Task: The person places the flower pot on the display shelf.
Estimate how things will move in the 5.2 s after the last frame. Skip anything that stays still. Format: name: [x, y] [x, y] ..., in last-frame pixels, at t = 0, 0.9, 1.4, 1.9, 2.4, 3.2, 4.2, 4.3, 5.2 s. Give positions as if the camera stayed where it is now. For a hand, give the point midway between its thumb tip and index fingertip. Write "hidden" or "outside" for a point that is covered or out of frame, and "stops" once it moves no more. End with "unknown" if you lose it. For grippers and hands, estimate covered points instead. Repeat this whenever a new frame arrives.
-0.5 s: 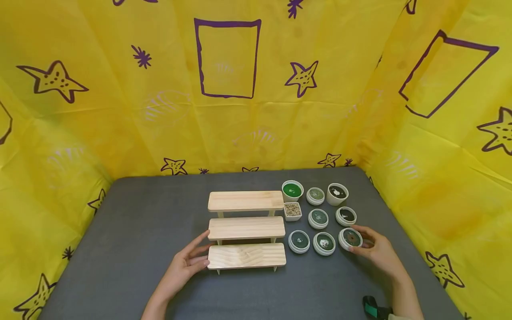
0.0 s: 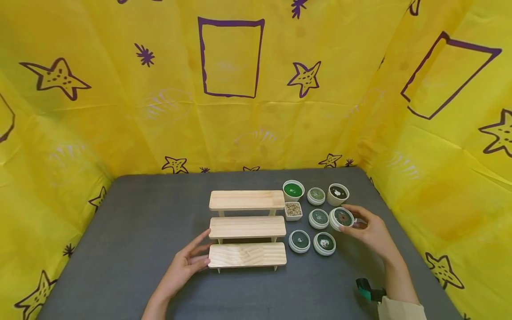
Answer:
white pot with teal top and brown center: [342, 219] [296, 194] [275, 192] [249, 190] [227, 191] [221, 192] stops
right hand: [340, 218] [293, 194] [269, 192] [244, 190] [221, 191] [215, 192] [221, 192] [224, 192] [281, 189]

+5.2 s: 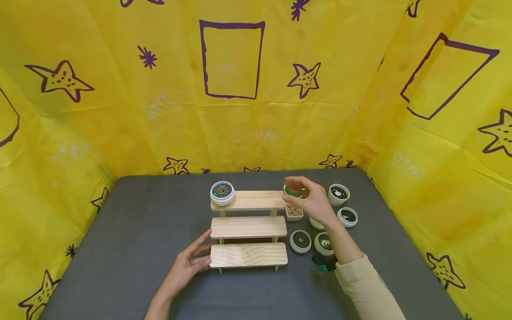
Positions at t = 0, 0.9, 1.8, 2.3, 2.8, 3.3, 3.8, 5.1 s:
white pot with green top and white mark: [324, 244] [324, 244] [324, 244] [324, 244] [325, 244] [325, 244] [327, 237] [303, 203]
right hand: [282, 189] [316, 212] [323, 237] [324, 243] [324, 245] [323, 245] [325, 239] [300, 203]

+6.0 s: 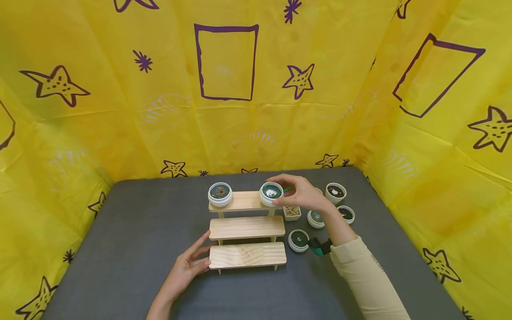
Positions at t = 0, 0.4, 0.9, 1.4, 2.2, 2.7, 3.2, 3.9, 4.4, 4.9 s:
white pot with green top and white mark: [272, 194] [257, 191] [251, 191] stops
right hand: [267, 193] [253, 191] [246, 191] [246, 191] [282, 191] [294, 210] [298, 230] [298, 240] stops

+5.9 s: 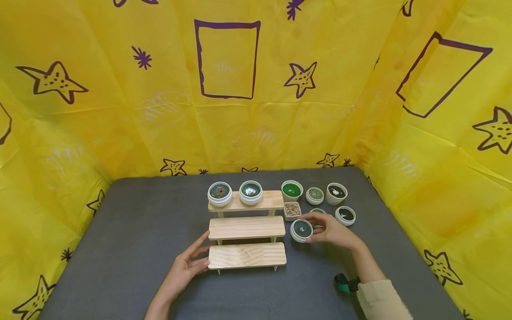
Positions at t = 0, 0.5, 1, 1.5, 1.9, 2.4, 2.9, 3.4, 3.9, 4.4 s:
white pot with dark teal top: [302, 230] [304, 212] [302, 193] [289, 192] [281, 190] [276, 193] stops
right hand: [300, 231] [303, 214] [301, 195] [288, 192] [279, 191] [274, 193] [274, 192] [274, 192] [278, 191] [304, 189]

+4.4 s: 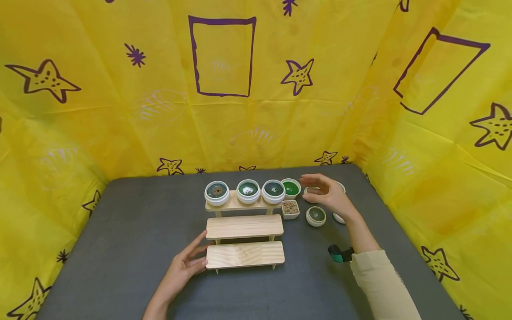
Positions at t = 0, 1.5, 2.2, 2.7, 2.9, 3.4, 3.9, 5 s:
white pot with dark navy top: [339, 218] [339, 218] [339, 218] [343, 213] [343, 214] [344, 213] [343, 209] [308, 212]
right hand: [301, 187] [345, 205] [344, 212] [343, 213] [343, 213] [344, 212] [344, 209] [315, 207]

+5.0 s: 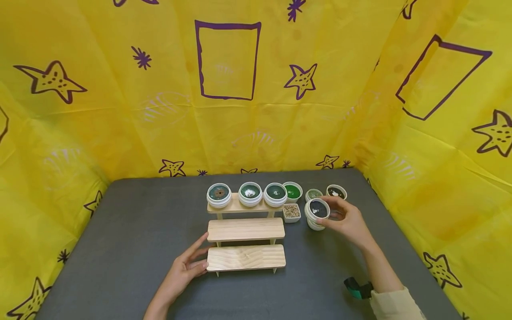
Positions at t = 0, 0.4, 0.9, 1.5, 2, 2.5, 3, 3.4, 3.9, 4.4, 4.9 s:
white pot with dark navy top: [318, 211] [304, 216] [277, 228] [242, 233] [224, 234] [219, 230] [220, 227] stops
right hand: [317, 211] [303, 217] [274, 230] [238, 236] [220, 236] [215, 232] [215, 229] [215, 228] [215, 227] [219, 227] [238, 227]

